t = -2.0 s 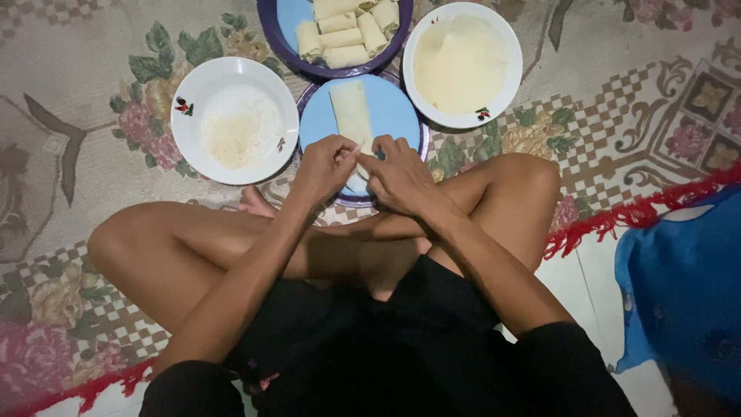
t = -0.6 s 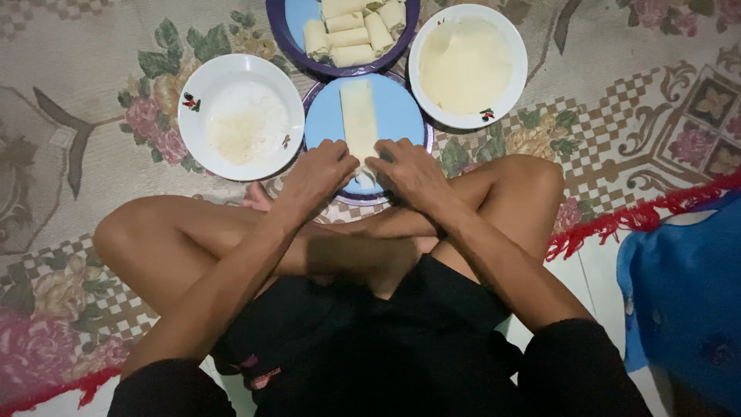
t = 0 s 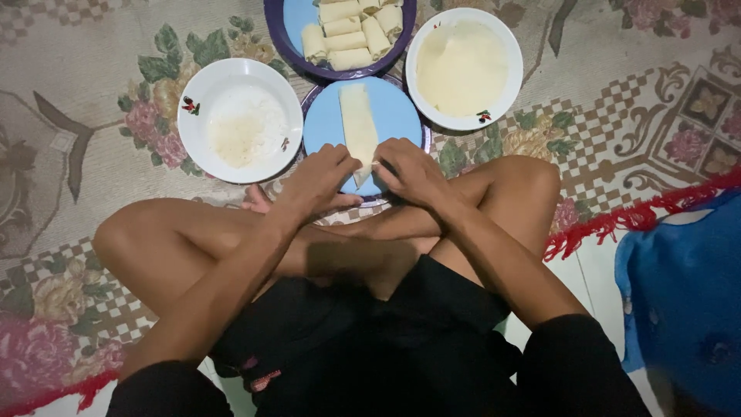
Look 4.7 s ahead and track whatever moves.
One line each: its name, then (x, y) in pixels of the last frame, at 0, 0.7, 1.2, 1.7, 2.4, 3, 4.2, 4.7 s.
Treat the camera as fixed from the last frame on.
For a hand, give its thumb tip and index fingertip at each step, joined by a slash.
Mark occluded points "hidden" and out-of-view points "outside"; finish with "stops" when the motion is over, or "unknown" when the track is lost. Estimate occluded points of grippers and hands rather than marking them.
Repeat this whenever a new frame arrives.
left hand: (362, 197)/(355, 168) (359, 169)/(353, 172) (353, 161)/(356, 158) (359, 173)/(354, 162) (355, 155)/(356, 152) (358, 160)/(356, 142) (357, 165)/(351, 144) (355, 165)/(353, 145)
right hand: (375, 166)/(381, 167) (368, 176)/(374, 171) (368, 160)/(367, 156) (371, 170)/(374, 167) (372, 152)/(368, 148) (373, 158)/(371, 148) (371, 155)/(366, 147) (370, 151)/(367, 140)

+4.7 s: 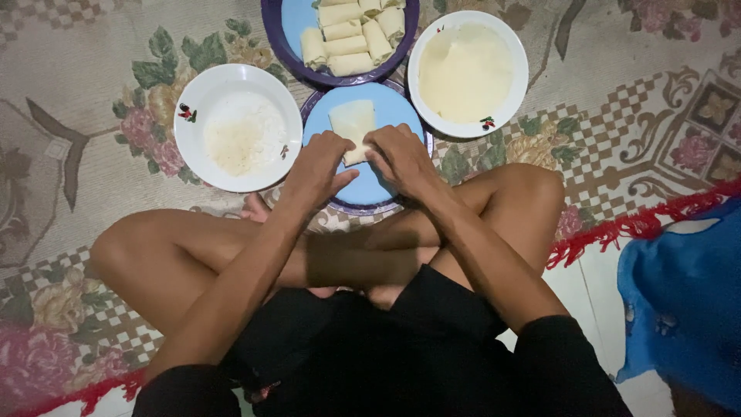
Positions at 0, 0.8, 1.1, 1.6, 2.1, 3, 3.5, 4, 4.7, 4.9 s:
pale spring roll: (355, 136) (362, 146) (365, 143) (364, 145) (363, 145) (361, 141) (356, 137) (357, 148) (356, 159) (353, 160)
left hand: (355, 169)/(353, 148) (358, 163)/(351, 143) (356, 158)/(353, 140) (356, 154)/(355, 136) (356, 152)/(346, 123) (354, 151)/(348, 138) (350, 146)/(336, 129) (345, 148)/(353, 136) (344, 155)/(349, 148) (342, 154)/(347, 148)
right hand: (370, 154)/(367, 144) (376, 142)/(375, 137) (379, 148)/(385, 130) (377, 144)/(382, 121) (381, 140)/(380, 118) (367, 143)/(368, 124) (373, 144)/(364, 132) (370, 152)/(370, 128) (369, 153)/(365, 144) (368, 156)/(360, 145)

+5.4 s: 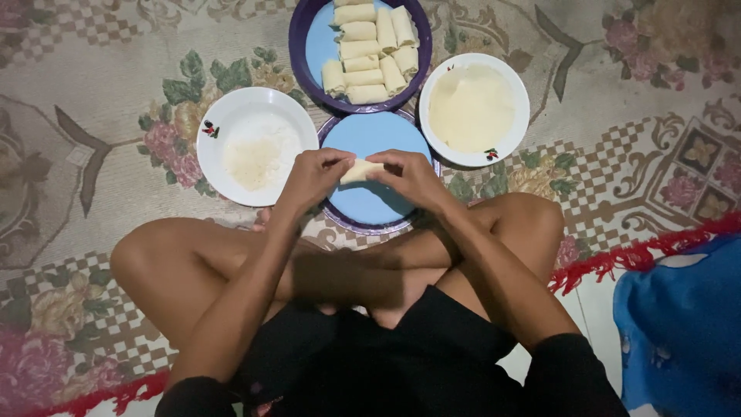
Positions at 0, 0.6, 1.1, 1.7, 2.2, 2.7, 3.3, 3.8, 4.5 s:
pale spring roll: (360, 171) (348, 128) (328, 93) (315, 70) (336, 54) stops
left hand: (346, 163)/(353, 159) (330, 138)/(335, 116) (308, 97)/(313, 81) (305, 76)/(310, 63) (306, 88)/(311, 81) (351, 151)/(349, 154) (375, 169)/(357, 137) (399, 173)/(383, 141) (372, 173)/(362, 137)
right hand: (372, 177)/(368, 160) (362, 130)/(353, 118) (343, 90)/(340, 80) (329, 69)/(323, 66) (358, 85)/(349, 81) (409, 150)/(406, 150) (420, 158)/(408, 149) (461, 152)/(449, 134) (439, 156)/(422, 142)

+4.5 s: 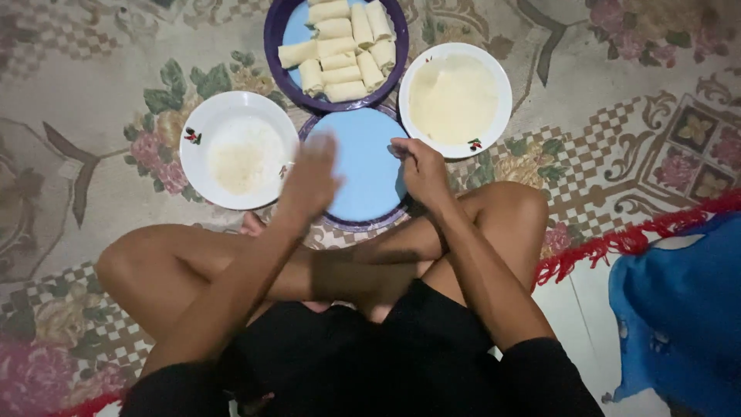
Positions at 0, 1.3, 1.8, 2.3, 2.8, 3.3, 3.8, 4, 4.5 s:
thin round pastry wrapper: (453, 100) (468, 97) (476, 96) (376, 156) (364, 158) (365, 165) (363, 168) (364, 168) (362, 179)
left hand: (345, 175)/(334, 139) (357, 147)/(347, 145) (345, 140)/(345, 141) (354, 169)/(328, 137) (322, 156)/(309, 132) (327, 162)/(313, 134) (324, 167)/(313, 143) (340, 173)/(333, 145) (352, 171)/(346, 138)
right hand: (409, 156)/(390, 142) (429, 131)/(431, 134) (439, 116)/(443, 119) (393, 166)/(388, 152) (406, 150)/(412, 144) (410, 171)/(412, 174) (412, 167)/(414, 171) (404, 159)/(406, 147) (379, 174)/(375, 151)

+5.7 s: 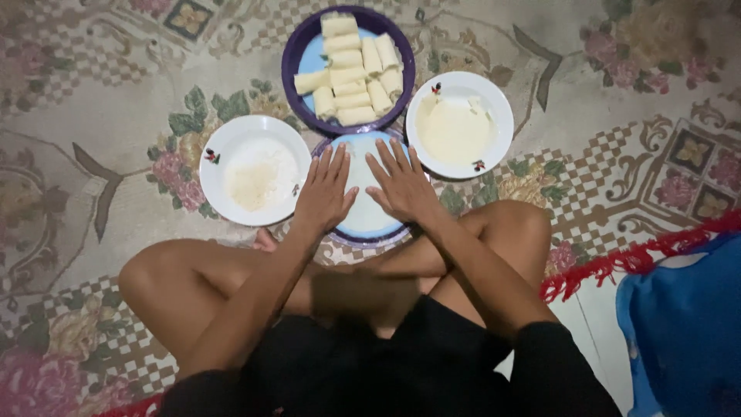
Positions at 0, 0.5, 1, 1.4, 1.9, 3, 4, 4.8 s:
left hand: (357, 190)/(348, 155) (342, 176)/(341, 158) (331, 181)/(334, 178) (332, 180)/(336, 181) (333, 179)/(326, 192) (328, 185)/(322, 176) (337, 191)/(334, 180) (339, 190)/(331, 173)
right hand: (369, 189)/(369, 155) (376, 179)/(376, 151) (382, 179)/(386, 186) (389, 174)/(397, 187) (389, 172)/(396, 185) (395, 168)/(400, 153) (378, 194)/(379, 173) (382, 194)/(378, 178)

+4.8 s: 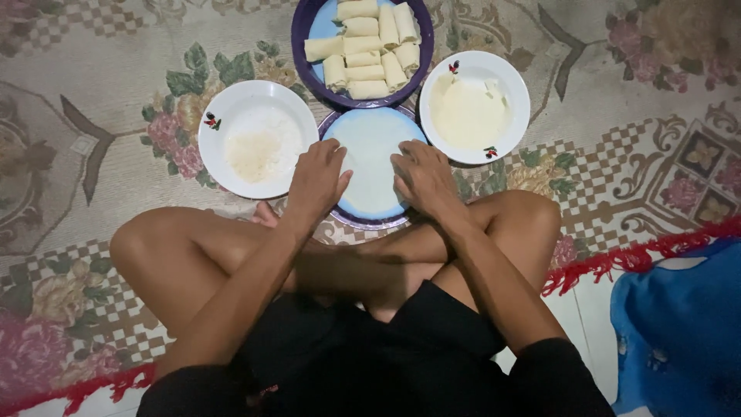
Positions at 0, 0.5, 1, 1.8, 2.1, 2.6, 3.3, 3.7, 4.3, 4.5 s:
left hand: (353, 170)/(345, 151) (237, 142)/(238, 139) (242, 157)/(237, 156) (247, 161)/(252, 159) (255, 160)/(260, 158) (259, 163)/(255, 161) (323, 166)/(327, 167) (359, 179)/(354, 178) (358, 184)/(358, 186) (359, 182)/(360, 184)
right hand: (397, 176)/(393, 160) (347, 147)/(340, 135) (285, 149)/(279, 141) (263, 155)/(258, 152) (282, 156)/(273, 152) (280, 156)/(278, 154) (336, 160)/(330, 156) (376, 175)/(364, 167) (378, 183)/(374, 181) (379, 184)/(368, 181)

